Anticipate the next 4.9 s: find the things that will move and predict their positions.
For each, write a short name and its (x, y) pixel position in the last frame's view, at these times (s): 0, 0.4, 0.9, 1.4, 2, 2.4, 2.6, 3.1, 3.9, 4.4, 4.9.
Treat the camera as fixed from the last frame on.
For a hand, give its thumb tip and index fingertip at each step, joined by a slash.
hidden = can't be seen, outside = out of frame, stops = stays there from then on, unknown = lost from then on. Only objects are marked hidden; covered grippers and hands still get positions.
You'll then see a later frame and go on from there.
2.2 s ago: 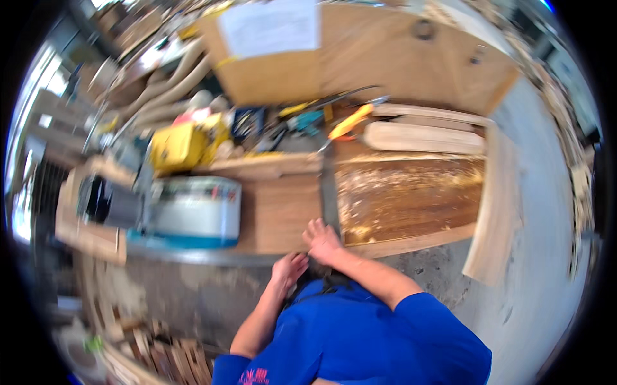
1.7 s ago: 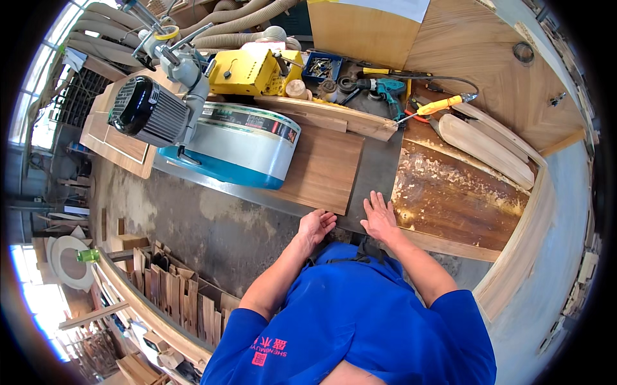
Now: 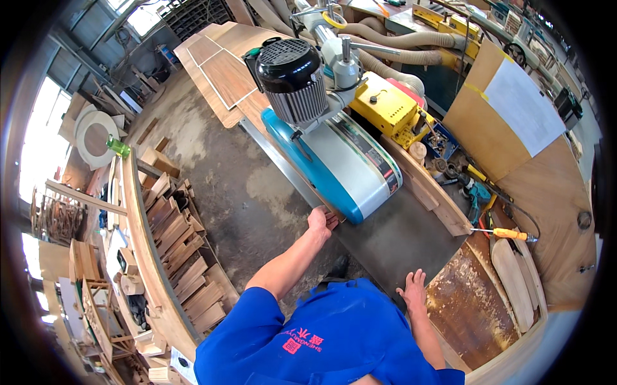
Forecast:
brown wood-grain panel with pale edges: (258, 111) (253, 108) (252, 105) (247, 101) (239, 95) hidden hidden hidden (239, 142) (279, 200) (338, 252)
left hand: (324, 206)/(327, 209) (312, 195)/(318, 196) (295, 179)/(298, 185) (284, 165)/(288, 174) (278, 150)/(270, 161) (274, 147)/(273, 152) (271, 146)/(269, 149) (260, 138)/(259, 142) (245, 148)/(246, 155) (288, 247)/(289, 251) (352, 304)/(350, 300)
right hand: (398, 291)/(412, 272) (398, 290)/(412, 274) (394, 287)/(410, 274) (394, 288)/(410, 276) (396, 292)/(410, 280) (396, 292)/(409, 280) (395, 292)/(408, 282) (395, 296)/(409, 284) (395, 299)/(411, 282) (395, 283)/(407, 269) (415, 273)/(412, 277)

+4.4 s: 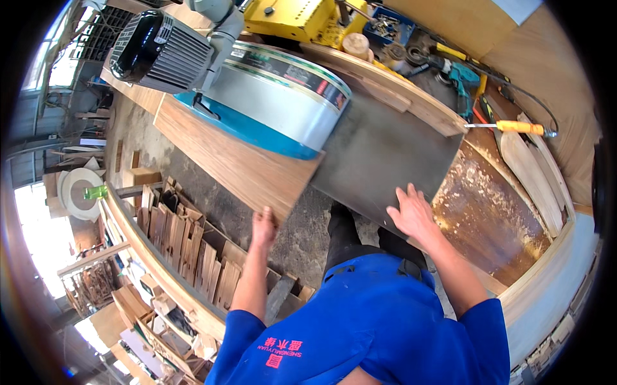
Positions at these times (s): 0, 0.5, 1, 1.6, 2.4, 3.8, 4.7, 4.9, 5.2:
brown wood-grain panel with pale edges: (236, 162) (310, 197) (314, 199) (312, 195) (312, 192) (342, 208) (306, 200) (295, 197) (284, 192)
left hand: (266, 206)/(270, 209) (353, 247)/(350, 241) (353, 253)/(350, 246) (358, 250)/(358, 244) (362, 247)/(361, 241) (335, 271)/(349, 266) (324, 245)/(335, 248) (339, 226)/(311, 213) (325, 199)/(301, 175)
right hand: (392, 212)/(403, 190) (413, 192)/(411, 197) (416, 196)/(417, 203) (442, 186)/(444, 192) (427, 183)/(425, 193) (404, 192)/(405, 164) (369, 167)/(365, 139) (376, 134)/(373, 105) (405, 96)/(415, 88)

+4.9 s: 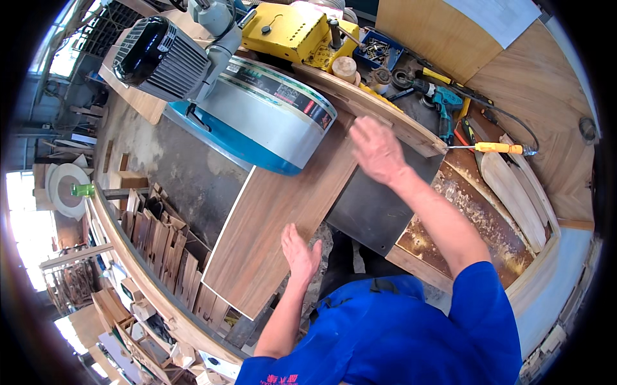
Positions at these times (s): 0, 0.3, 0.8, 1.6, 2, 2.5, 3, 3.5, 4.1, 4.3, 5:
brown wood-grain panel with pale edges: (278, 212) (267, 206) (241, 208) (210, 200) (198, 198) (186, 183) (192, 158) (189, 155) (183, 155) (187, 159) (249, 176)
left hand: (319, 242)/(292, 228) (307, 215)/(284, 191) (279, 206)/(265, 187) (266, 186)/(261, 170) (253, 186)/(248, 175) (237, 167)/(228, 151) (201, 164)/(181, 147) (170, 169)/(155, 163) (166, 171)/(151, 167) (169, 183)/(166, 184) (244, 198)/(247, 202)
right hand: (357, 154)/(356, 126) (387, 118)/(397, 111) (386, 123)/(395, 118) (386, 127)/(394, 118) (390, 129)/(397, 119) (391, 127)/(398, 118) (391, 133)/(401, 105) (402, 142)/(407, 108) (404, 144)/(410, 112) (399, 139)/(405, 106) (372, 208)/(387, 191)

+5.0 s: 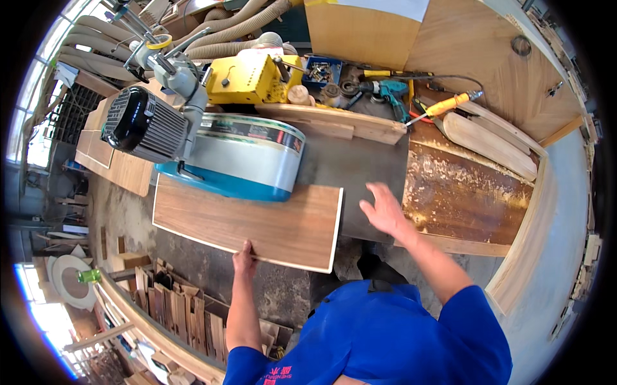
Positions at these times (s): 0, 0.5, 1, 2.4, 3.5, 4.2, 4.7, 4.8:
brown wood-grain panel with pale edges: (246, 219) (362, 222) (405, 205) (369, 182) (330, 180) (333, 179) (322, 176) (317, 171)
left hand: (248, 240)/(251, 244) (366, 261)/(368, 267) (341, 227)/(347, 242) (283, 197)/(289, 209) (305, 287)/(311, 293) (310, 266)/(315, 269) (339, 230)/(341, 231) (340, 227)/(342, 226)
right hand: (364, 204)/(371, 185) (453, 245)/(455, 244) (491, 243)/(493, 241) (435, 238)/(437, 214) (398, 226)/(398, 199) (394, 229)/(394, 203) (385, 227)/(380, 207) (381, 226)/(376, 206)

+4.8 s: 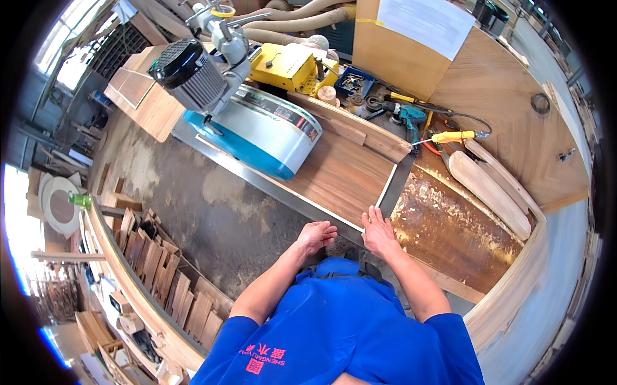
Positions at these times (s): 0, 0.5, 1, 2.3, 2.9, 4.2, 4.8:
brown wood-grain panel with pale edges: (323, 166) (317, 170) (324, 181) (198, 112) (198, 112) (198, 112) (189, 96)
left hand: (328, 223)/(329, 224) (329, 216)/(335, 220) (318, 208)/(325, 210) (249, 191)/(267, 195) (215, 274)/(228, 273) (154, 229)/(163, 229) (121, 200)/(126, 201)
right hand: (365, 234)/(366, 215) (353, 226)/(348, 206) (336, 215)/(334, 195) (330, 226)/(334, 204) (260, 197)/(257, 175) (160, 135)/(167, 132) (154, 114)/(158, 106)

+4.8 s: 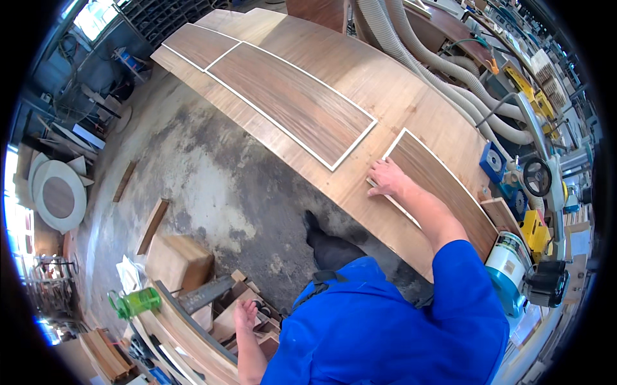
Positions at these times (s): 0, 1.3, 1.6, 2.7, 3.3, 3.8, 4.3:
brown wood-grain panel with pale edges: (445, 200) (272, 65) (267, 83) (313, 108) (313, 108) (276, 89) (257, 100)
brown wood-grain panel with pale edges: (291, 99) (291, 99) (291, 99) (291, 99) (291, 99) (275, 96) (259, 103)
brown wood-grain panel with pale edges: (200, 44) (195, 31) (194, 28) (237, 40) (277, 75) (277, 76) (254, 89)
left hand: (238, 300)/(245, 299) (220, 63)/(212, 60) (215, 64)/(206, 60) (229, 94)/(229, 101) (226, 69)/(223, 67) (222, 74)/(219, 75) (188, 94)/(181, 102)
right hand: (372, 194)/(371, 176) (217, 76)/(222, 72) (236, 89)/(235, 80) (281, 85)/(288, 89) (364, 145)/(376, 169) (352, 139)/(361, 152) (342, 132)/(352, 147)

